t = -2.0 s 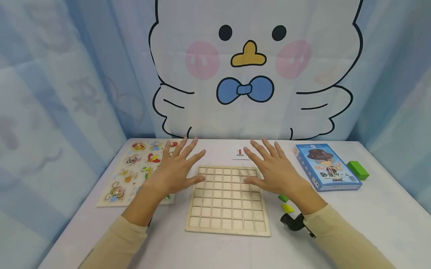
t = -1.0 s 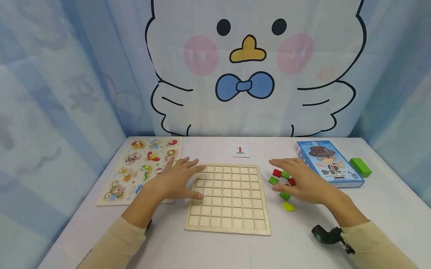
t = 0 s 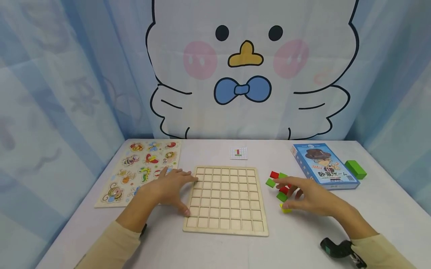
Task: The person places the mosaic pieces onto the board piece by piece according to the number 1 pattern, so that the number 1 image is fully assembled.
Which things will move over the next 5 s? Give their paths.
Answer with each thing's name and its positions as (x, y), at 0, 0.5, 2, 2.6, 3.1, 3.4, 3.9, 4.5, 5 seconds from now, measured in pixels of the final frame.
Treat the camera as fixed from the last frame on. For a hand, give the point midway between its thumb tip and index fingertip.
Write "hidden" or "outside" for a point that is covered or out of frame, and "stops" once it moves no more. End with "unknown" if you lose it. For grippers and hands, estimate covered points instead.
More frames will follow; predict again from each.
yellow triangular mosaic piece: (286, 209) (286, 209) (285, 208) (277, 197) (268, 188) (260, 185) (247, 176) (236, 172) (230, 171)
right hand: (278, 193) (279, 199) (282, 208) (275, 196) (267, 188) (260, 185) (248, 178) (237, 173) (231, 172)

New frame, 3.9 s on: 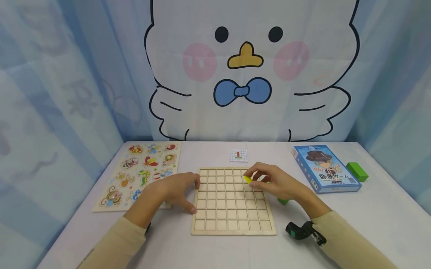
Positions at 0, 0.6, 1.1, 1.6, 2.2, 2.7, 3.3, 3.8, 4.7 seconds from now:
yellow triangular mosaic piece: (248, 179) (237, 175) (230, 174) (224, 173) (220, 177) stops
right hand: (248, 180) (237, 175) (231, 174) (226, 173) (222, 177) stops

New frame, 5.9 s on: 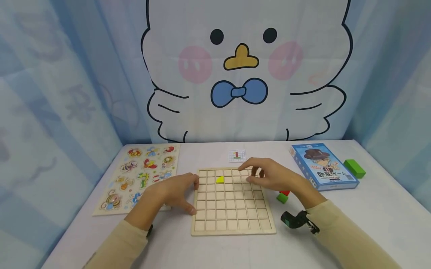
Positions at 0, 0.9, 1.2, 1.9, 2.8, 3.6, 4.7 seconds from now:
red square mosaic piece: (290, 185) (290, 185) (290, 185) (290, 185) (290, 185) (292, 187) (284, 174)
right hand: (243, 176) (272, 172) (278, 175) (287, 178) (287, 182) (289, 184) (283, 175)

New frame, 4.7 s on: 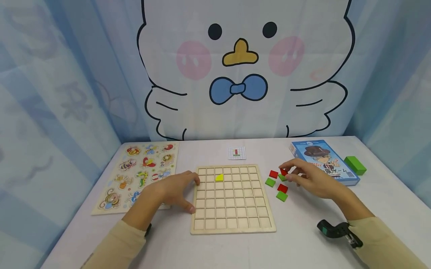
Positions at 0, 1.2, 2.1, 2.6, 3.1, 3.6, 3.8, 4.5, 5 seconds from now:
red square mosaic piece: (284, 172) (256, 163) (239, 160) (234, 163) (228, 170) (226, 174) (226, 174) (227, 177) (228, 177)
right hand: (283, 173) (257, 165) (240, 161) (235, 163) (230, 168) (226, 172) (226, 173) (229, 175) (232, 175)

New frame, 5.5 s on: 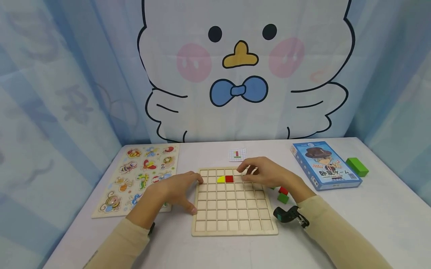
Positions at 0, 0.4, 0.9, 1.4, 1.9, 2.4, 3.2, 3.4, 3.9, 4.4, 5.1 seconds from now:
red square mosaic piece: (284, 191) (284, 191) (284, 191) (284, 191) (284, 191) (284, 191) (284, 191) (286, 192) (291, 192) (292, 193) (290, 185)
right hand: (241, 175) (250, 176) (260, 177) (269, 181) (276, 184) (279, 188) (283, 191) (284, 191) (287, 192) (290, 192) (291, 185)

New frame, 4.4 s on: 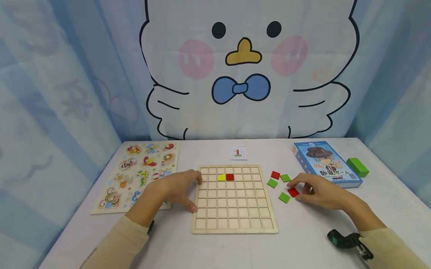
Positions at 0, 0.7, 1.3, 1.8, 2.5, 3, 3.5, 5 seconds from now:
red square mosaic piece: (293, 192) (291, 185) (286, 180) (277, 176) (265, 171) (252, 171) (247, 170) (230, 179)
right hand: (291, 192) (292, 184) (286, 179) (277, 176) (265, 172) (252, 172) (247, 171) (229, 178)

